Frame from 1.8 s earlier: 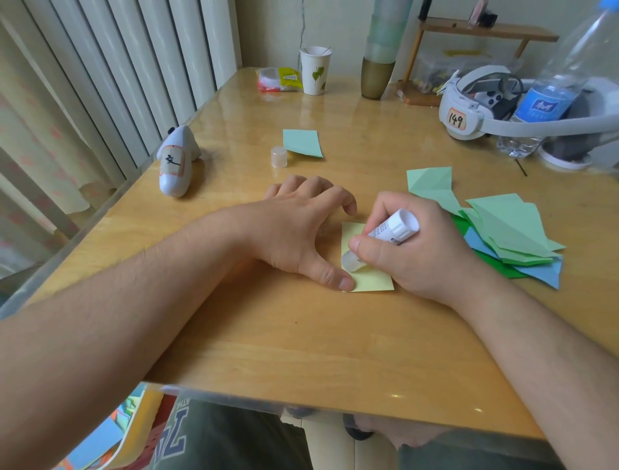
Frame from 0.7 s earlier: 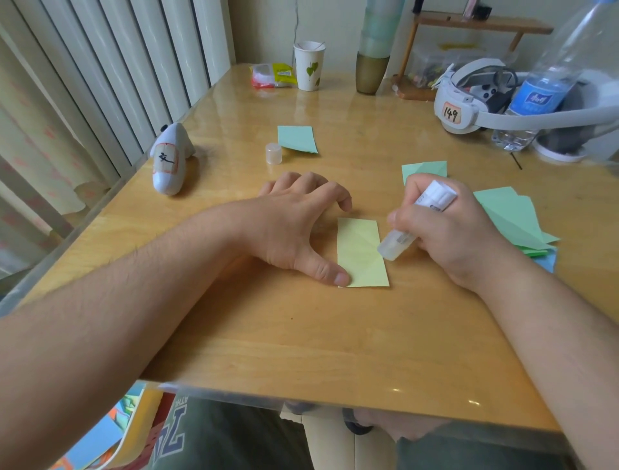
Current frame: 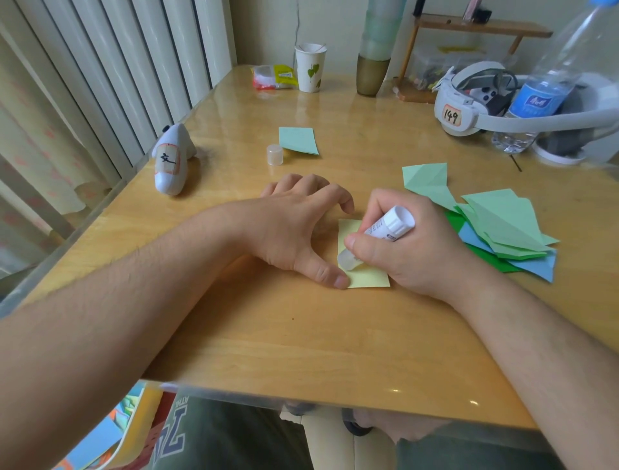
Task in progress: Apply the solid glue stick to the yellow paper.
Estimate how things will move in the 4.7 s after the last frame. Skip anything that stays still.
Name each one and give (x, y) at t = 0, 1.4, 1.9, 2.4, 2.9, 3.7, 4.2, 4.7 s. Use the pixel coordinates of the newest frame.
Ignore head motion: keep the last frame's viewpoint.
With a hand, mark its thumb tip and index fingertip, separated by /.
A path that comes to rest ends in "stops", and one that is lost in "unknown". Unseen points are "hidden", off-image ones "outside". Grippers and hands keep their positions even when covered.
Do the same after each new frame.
white glue stick: (380, 234) (382, 236) (408, 239) (429, 221) (387, 237) (408, 239) (422, 224) (382, 243)
left hand: (347, 286)/(352, 214) (345, 288)/(353, 214) (345, 288)/(352, 216) (344, 286)/(353, 214) (341, 240)/(341, 199) (344, 251)/(345, 200) (344, 249)/(345, 202) (346, 258)/(345, 202)
right hand: (348, 240)/(373, 237) (349, 243)/(373, 240) (375, 252)/(398, 243) (399, 223)/(417, 226) (352, 247)/(371, 241) (378, 252)/(398, 244) (388, 228)/(411, 229) (347, 254)/(367, 247)

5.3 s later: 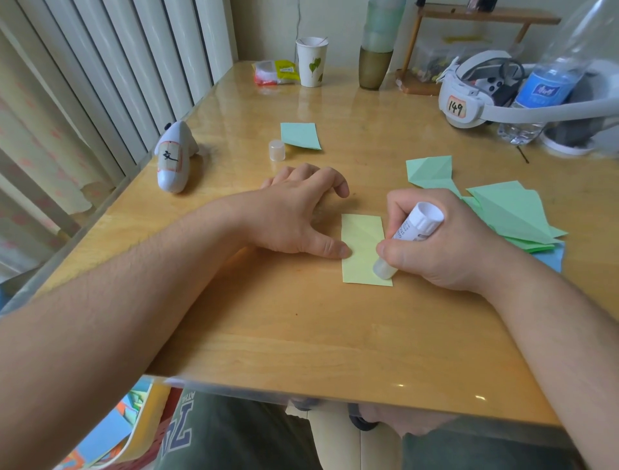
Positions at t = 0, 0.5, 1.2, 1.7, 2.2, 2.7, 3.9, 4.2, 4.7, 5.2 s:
white glue stick: (412, 235) (422, 224) (388, 239) (413, 235) (405, 231) (387, 243) (401, 181) (375, 182) (357, 199) (355, 182)
right hand: (381, 249)/(403, 240) (387, 230)/(409, 230) (355, 254)/(376, 244) (383, 249)/(405, 240) (368, 241)/(391, 236) (352, 257)/(374, 247) (369, 198)/(384, 189) (348, 171)/(370, 186) (331, 204)/(352, 205) (332, 184)/(354, 188)

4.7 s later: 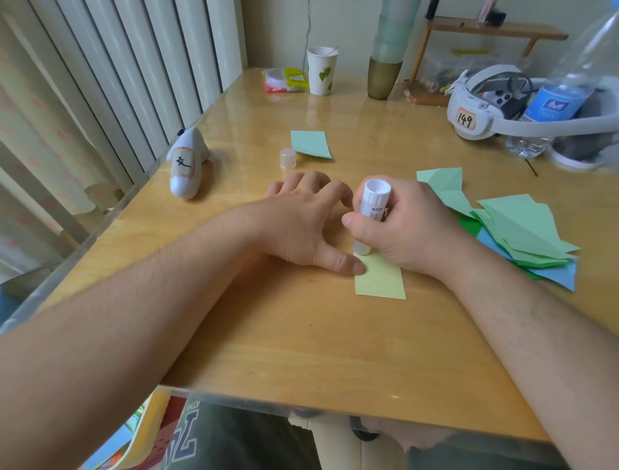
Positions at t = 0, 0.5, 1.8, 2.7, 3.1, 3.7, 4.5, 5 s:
white glue stick: (371, 210) (369, 193) (374, 215) (375, 242) (390, 239) (387, 233) (392, 244) (388, 251)
left hand: (363, 271)/(350, 203) (362, 269)/(349, 200) (353, 222)/(343, 193) (353, 242)/(343, 197) (359, 243)/(343, 196) (363, 248)/(345, 198) (362, 249)/(344, 199) (358, 250)/(344, 202)
right hand: (345, 215)/(365, 216) (346, 194)/(367, 198) (346, 215)/(368, 224) (343, 250)/(367, 254) (358, 239)/(375, 248) (357, 240)/(372, 240) (360, 251)/(371, 254) (355, 263)/(367, 261)

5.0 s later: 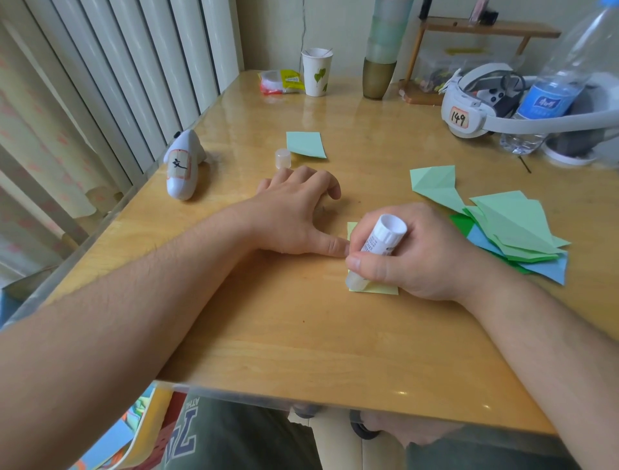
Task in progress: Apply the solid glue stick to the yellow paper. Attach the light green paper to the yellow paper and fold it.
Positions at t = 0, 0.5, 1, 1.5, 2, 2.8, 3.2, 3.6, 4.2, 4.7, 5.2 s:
white glue stick: (377, 247) (397, 251) (431, 223) (397, 160) (367, 153) (263, 146) stops
creased light green paper: (436, 186) (436, 186) (436, 186) (436, 186) (436, 186) (447, 168) (437, 156) (410, 112) (386, 130) (396, 177) (396, 217)
left hand: (351, 248)/(338, 200) (356, 251)/(338, 199) (354, 250)/(339, 200) (344, 165)/(335, 190) (378, 176)/(377, 176) (272, 159)/(263, 165) (281, 157)/(252, 142) (388, 168)/(373, 161) (358, 158)/(366, 147) (371, 199)/(373, 179) (366, 250)/(384, 207)
right hand: (347, 260)/(359, 257) (370, 265)/(379, 260) (401, 227)/(420, 234) (387, 178)/(383, 143) (348, 207)/(380, 181) (424, 211)/(419, 194) (447, 180)/(437, 169) (395, 169)/(400, 154) (385, 177)/(382, 152) (385, 210)/(383, 161) (388, 252)/(384, 204)

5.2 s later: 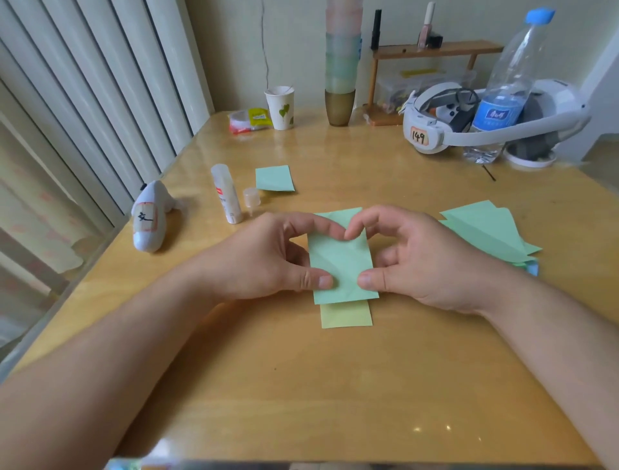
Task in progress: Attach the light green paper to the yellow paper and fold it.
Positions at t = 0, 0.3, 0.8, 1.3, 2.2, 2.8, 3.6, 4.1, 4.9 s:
creased light green paper: (341, 258) (342, 267) (342, 276) (340, 280) stops
left hand: (333, 284)/(347, 237) (332, 298)/(346, 244) (329, 307)/(315, 257) (330, 313)/(322, 258) (332, 317)/(328, 258) (331, 319)/(329, 257) stops
right hand: (356, 283)/(345, 235) (355, 296)/(340, 250) (353, 298)/(336, 246) (357, 307)/(333, 256) (351, 320)/(326, 264) (352, 322)/(325, 266) (352, 322)/(326, 269) (352, 321)/(326, 270) (349, 326)/(332, 274)

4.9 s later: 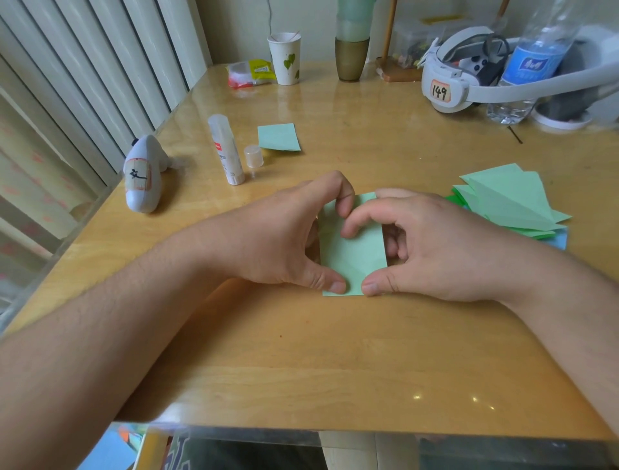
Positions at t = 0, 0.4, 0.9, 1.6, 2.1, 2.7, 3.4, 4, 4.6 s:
creased light green paper: (353, 247) (352, 246) (354, 266) (354, 260) stops
left hand: (344, 289)/(342, 219) (344, 291)/(365, 189) (343, 293)/(358, 240) (344, 290)/(351, 251) (343, 291)/(348, 252) (341, 276)/(334, 236) (338, 288)/(344, 235) (345, 286)/(341, 220) (334, 261)/(329, 215)
right hand: (360, 294)/(343, 238) (371, 298)/(380, 225) (368, 301)/(364, 220) (344, 278)/(364, 237) (340, 277)/(367, 249) (354, 273)/(372, 244) (367, 296)/(367, 246) (358, 290)/(367, 242) (356, 273)/(375, 241)

